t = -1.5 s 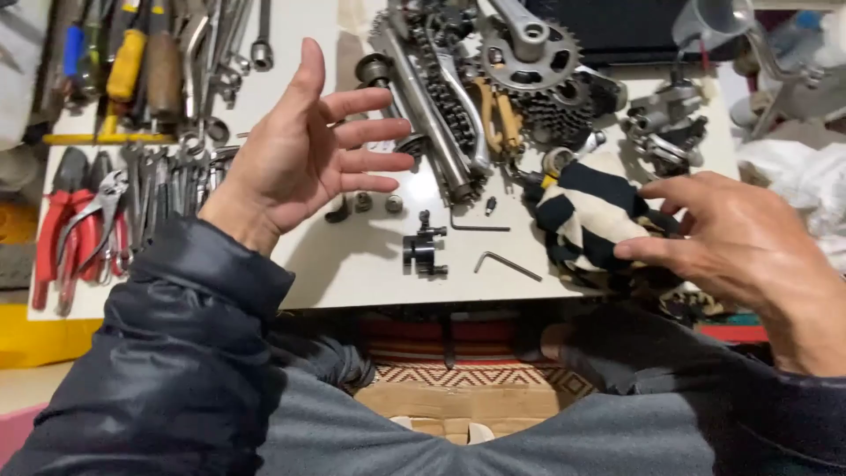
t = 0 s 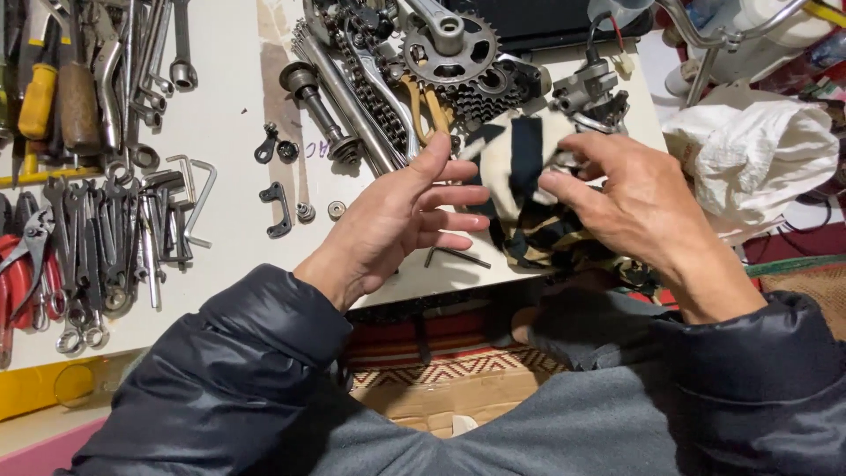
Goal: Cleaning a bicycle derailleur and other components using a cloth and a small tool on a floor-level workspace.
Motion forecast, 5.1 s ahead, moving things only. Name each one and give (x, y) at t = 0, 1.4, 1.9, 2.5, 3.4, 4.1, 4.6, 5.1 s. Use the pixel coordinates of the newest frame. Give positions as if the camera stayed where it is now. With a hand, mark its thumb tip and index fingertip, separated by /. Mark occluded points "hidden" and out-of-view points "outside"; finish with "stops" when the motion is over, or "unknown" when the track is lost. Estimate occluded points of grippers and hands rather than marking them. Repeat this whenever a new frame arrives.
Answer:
black and cream striped cloth: (520, 165) (531, 176) (515, 190) (528, 70) (508, 78) stops
black and tan striped rag: (562, 249) (615, 225) (537, 277) (537, 277) (537, 277) (537, 277) (542, 228) (537, 224)
L-shaped hex key: (456, 254) (456, 254) (456, 254) (456, 254) (434, 265) (431, 238) stops
left hand: (434, 140)/(473, 172) (606, 260)/(609, 249) (520, 309)/(520, 297) (341, 178)/(364, 170) (267, 226)/(261, 197) (335, 258)/(329, 227) (377, 270)/(373, 228) (375, 276)/(376, 232)
right hand: (556, 176)/(565, 144) (628, 183)/(637, 154) (522, 225)/(533, 145) (546, 111)/(552, 76) (471, 259)/(484, 247) (531, 212)/(547, 203) (577, 213)/(611, 193) (592, 201)/(596, 190)

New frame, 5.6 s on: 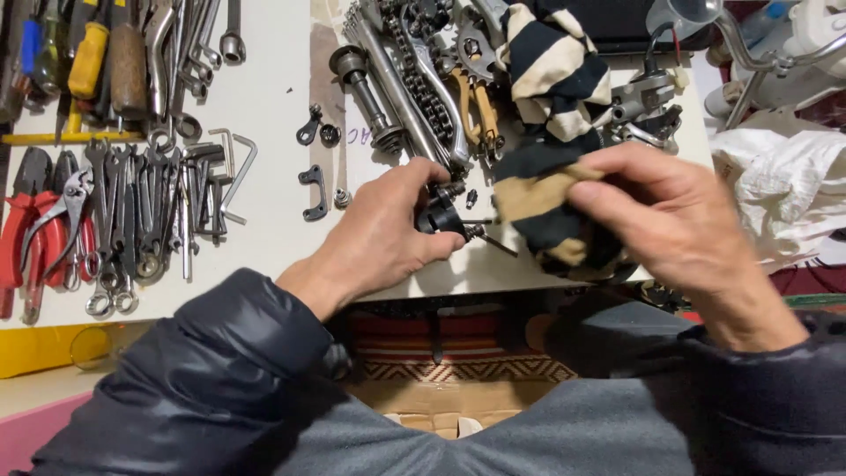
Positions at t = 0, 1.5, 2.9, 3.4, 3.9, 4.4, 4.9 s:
black and tan striped rag: (558, 205) (470, 214) (473, 209) (477, 212) (483, 218) (503, 219) (494, 230)
black brake caliper: (442, 216) (449, 188) (455, 175) (457, 180) (455, 179) (462, 175) (467, 182)
left hand: (452, 246)/(442, 189) (482, 227)/(464, 167) (441, 162)/(461, 156) (450, 170)/(462, 147) (460, 177)/(463, 143) (476, 211)/(460, 126) (482, 216)/(471, 142)
right hand: (586, 193)/(574, 171) (510, 214)/(490, 181) (503, 205)/(490, 187) (498, 201)/(492, 194) (503, 197)/(495, 191) (512, 178)/(501, 163) (510, 194)/(498, 184)

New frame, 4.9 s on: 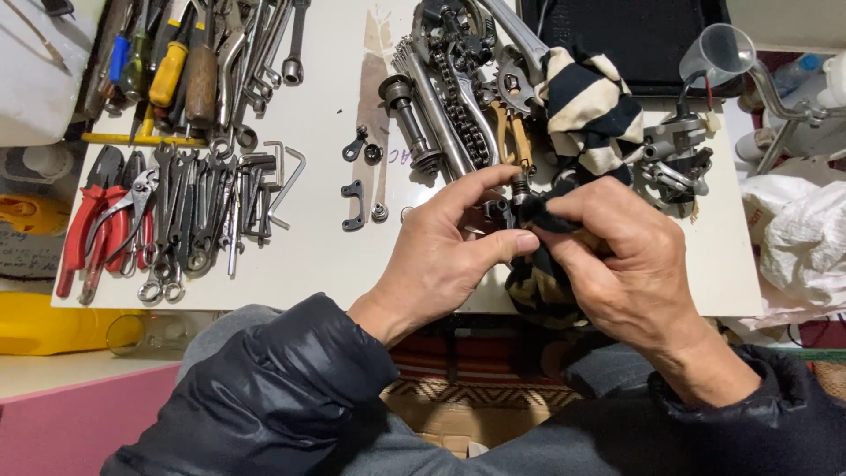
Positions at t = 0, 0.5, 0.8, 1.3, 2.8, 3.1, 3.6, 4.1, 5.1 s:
black and tan striped rag: (549, 262) (559, 263) (561, 261) (573, 259) (563, 292) stops
black brake caliper: (514, 212) (521, 216) (520, 215) (517, 210) (501, 239) stops
left hand: (527, 245)/(521, 174) (537, 257)/(529, 183) (537, 260)/(526, 185) (534, 249)/(512, 179) (517, 268)/(499, 221) (514, 269)/(496, 223) (512, 273)/(500, 223) (511, 272)/(501, 224) (513, 267)/(510, 230)
right hand: (555, 226)/(544, 215) (559, 223)/(549, 207) (558, 230)/(549, 215) (585, 211)/(579, 202) (537, 236)/(531, 216) (538, 229)/(527, 216) (540, 241)/(533, 229) (536, 245)/(532, 228) (545, 236)/(537, 224)

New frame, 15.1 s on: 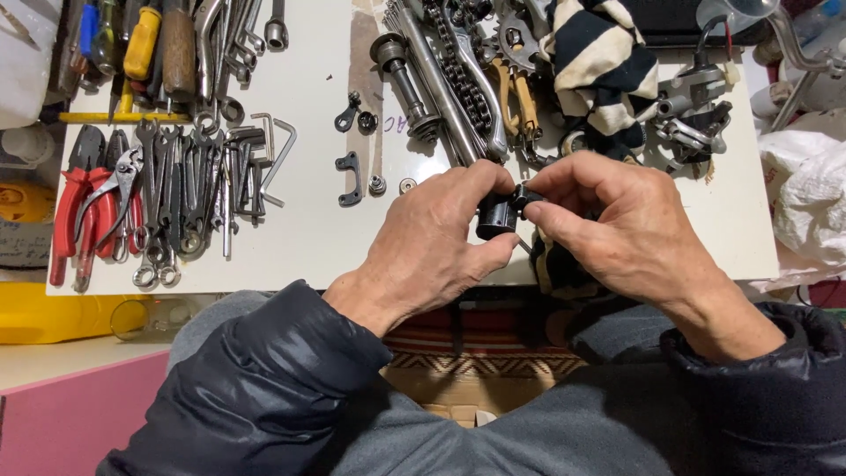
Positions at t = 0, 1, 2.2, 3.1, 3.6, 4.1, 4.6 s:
right hand: (537, 215)/(530, 197) (539, 211)/(523, 186) (535, 217)/(532, 197) (542, 211)/(536, 191) (553, 193)/(545, 221) (542, 214)/(538, 194) (548, 212)/(543, 209)

